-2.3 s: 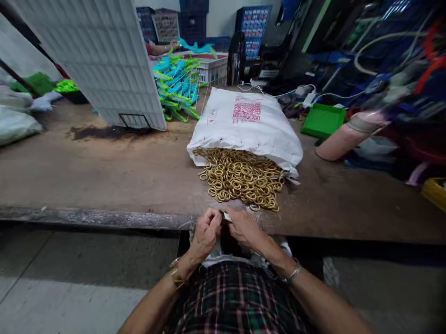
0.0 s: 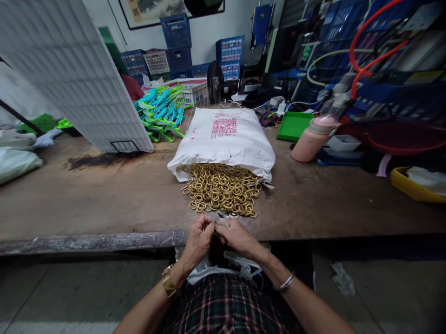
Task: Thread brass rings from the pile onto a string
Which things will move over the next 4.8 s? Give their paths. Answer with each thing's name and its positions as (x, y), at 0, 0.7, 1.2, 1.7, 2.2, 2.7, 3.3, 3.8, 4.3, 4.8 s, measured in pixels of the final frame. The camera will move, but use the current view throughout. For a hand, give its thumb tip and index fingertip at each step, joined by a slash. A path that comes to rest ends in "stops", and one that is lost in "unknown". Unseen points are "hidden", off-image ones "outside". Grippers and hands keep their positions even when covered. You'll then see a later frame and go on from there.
small white-handled cutter: (223, 223) (242, 222) (252, 228) (238, 232) (239, 237) (241, 230) (243, 227) (230, 239) (246, 220) (238, 215)
bunch of brass rings: (212, 225) (234, 229) (243, 233) (228, 239) (224, 238) (226, 234) (227, 234) (223, 235) (226, 248) (210, 256)
left hand: (216, 224)/(214, 227) (240, 223)/(236, 230) (248, 229)/(244, 236) (228, 230)/(227, 235) (226, 229)/(224, 231) (228, 229)/(226, 233) (226, 231)/(225, 239) (224, 233)/(221, 241) (225, 245)/(227, 256) (219, 239)/(220, 239)
right hand: (215, 227)/(221, 237) (234, 224)/(233, 233) (242, 226)/(240, 238) (229, 229)/(229, 233) (228, 234)/(227, 237) (229, 227)/(231, 237) (234, 226)/(231, 230) (234, 245)/(226, 240) (247, 222)/(242, 217) (241, 216)/(237, 212)

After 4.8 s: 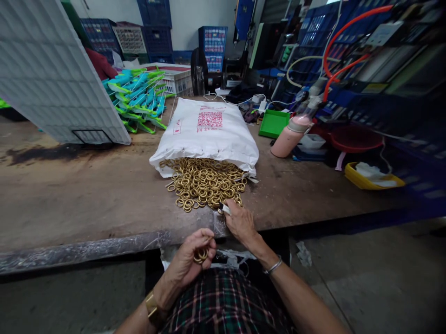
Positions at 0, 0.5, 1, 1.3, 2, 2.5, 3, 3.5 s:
small white-handled cutter: (226, 209) (226, 213) (221, 214) (220, 213) (218, 212) (218, 212) (210, 221) (210, 221)
bunch of brass rings: (201, 254) (202, 232) (206, 218) (205, 216) (206, 221) (205, 219) (203, 220) (202, 221)
left hand: (210, 237)/(210, 236) (207, 218)/(205, 220) (206, 215)/(205, 221) (204, 213)/(202, 218) (207, 217)/(208, 224) (203, 217)/(204, 224) (202, 217)/(203, 225) (202, 218)/(202, 228)
right hand: (228, 211)/(225, 206) (219, 211)/(216, 211) (210, 213)/(211, 220) (209, 213)/(207, 216) (208, 211)/(211, 221) (211, 212)/(210, 218) (213, 224)/(206, 222) (213, 224)/(206, 224)

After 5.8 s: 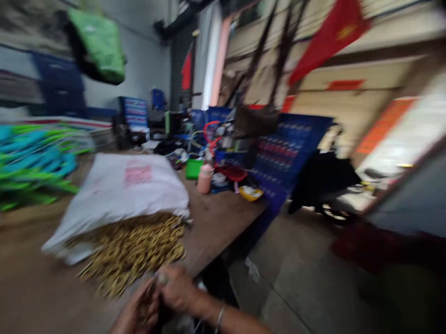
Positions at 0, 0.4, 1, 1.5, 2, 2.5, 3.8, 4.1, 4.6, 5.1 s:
small white-handled cutter: (162, 278) (163, 278) (158, 284) (163, 281) (163, 281) (161, 288) (159, 283) (160, 281) (154, 300) (150, 291)
bunch of brass rings: hidden (142, 310) (139, 312) (144, 316) (140, 322) (137, 326) (141, 326) (140, 327) (140, 312) (147, 319)
right hand: (155, 283)/(153, 289) (152, 281)/(158, 294) (146, 291)/(156, 300) (151, 287)/(158, 297) (151, 290)/(151, 292) (147, 292)/(154, 301) (148, 288)/(155, 301) (150, 286)/(155, 299) (156, 305)/(150, 311) (155, 293)/(150, 294)

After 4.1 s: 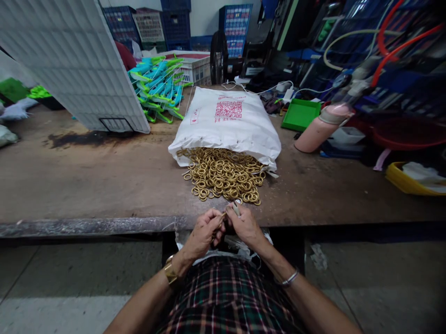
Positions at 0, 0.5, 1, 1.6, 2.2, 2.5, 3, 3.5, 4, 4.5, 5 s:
small white-handled cutter: (236, 210) (227, 218) (224, 210) (216, 183) (227, 198) (226, 202) (226, 202) (229, 204) (218, 212) (222, 190) (218, 184)
bunch of brass rings: (217, 228) (219, 220) (225, 229) (198, 230) (205, 214) (207, 210) (211, 213) (212, 212) (211, 215) (202, 227) (195, 224)
left hand: (222, 215)/(221, 221) (220, 213)/(218, 220) (223, 225)/(222, 235) (205, 217)/(207, 215) (208, 202)/(211, 203) (211, 203)/(212, 211) (215, 206)/(217, 213) (216, 206)/(216, 213) (213, 208)/(213, 214) (206, 208)/(210, 217) (202, 211)/(201, 212)
right hand: (227, 208)/(229, 219) (228, 222)/(223, 223) (228, 214)/(224, 212) (222, 184)/(219, 184) (214, 197)/(215, 204) (214, 201)/(214, 204) (217, 202)/(219, 210) (222, 203)/(220, 210) (224, 215)/(219, 213) (226, 193)/(224, 190) (223, 184)/(221, 185)

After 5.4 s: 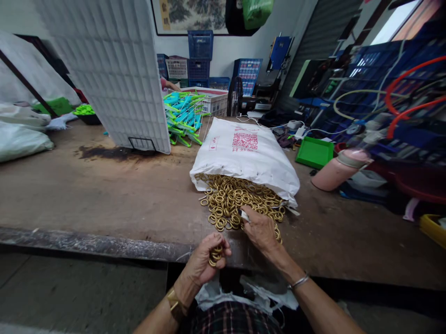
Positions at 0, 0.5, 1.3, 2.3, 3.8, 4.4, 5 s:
small white-handled cutter: (244, 215) (247, 221) (244, 230) (243, 232) (244, 234) (252, 230) (248, 232)
bunch of brass rings: (215, 254) (226, 253) (236, 231) (233, 230) (231, 237) (225, 237) (234, 242)
left hand: (222, 237)/(223, 242) (232, 234)/(230, 239) (239, 228)/(237, 232) (236, 228)/(236, 233) (232, 228)/(229, 231) (231, 230)/(230, 233) (239, 233)/(237, 239)
right hand: (247, 217)/(241, 211) (249, 223)/(240, 217) (243, 231)/(236, 227) (245, 234)/(240, 233) (238, 234)/(239, 246) (244, 227)/(244, 233) (239, 230)/(240, 238)

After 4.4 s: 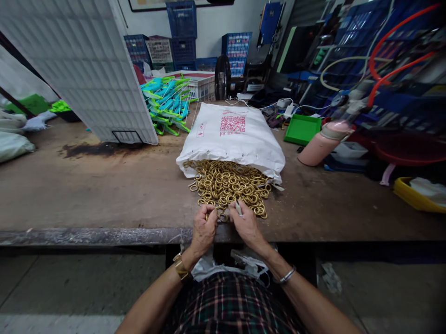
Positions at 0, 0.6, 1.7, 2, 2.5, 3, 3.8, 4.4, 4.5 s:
small white-handled cutter: (238, 208) (234, 210) (226, 219) (238, 218) (230, 221) (240, 215) (235, 217) stops
bunch of brass rings: (212, 217) (220, 220) (211, 227) (205, 242) (203, 236) (214, 232) (213, 228) (216, 237) (215, 237)
left hand: (217, 210)/(217, 213) (224, 212)/(224, 218) (221, 223)/(220, 231) (210, 222)/(210, 230) (208, 220)/(210, 222) (220, 217)/(218, 215) (224, 222)/(226, 228) (222, 222)/(223, 227) (222, 222)/(221, 227)
right hand: (230, 207)/(230, 212) (225, 209)/(227, 217) (232, 224)/(226, 221) (238, 219)/(234, 218) (237, 223)/(232, 220) (228, 216)/(229, 221) (227, 216)/(231, 225) stops

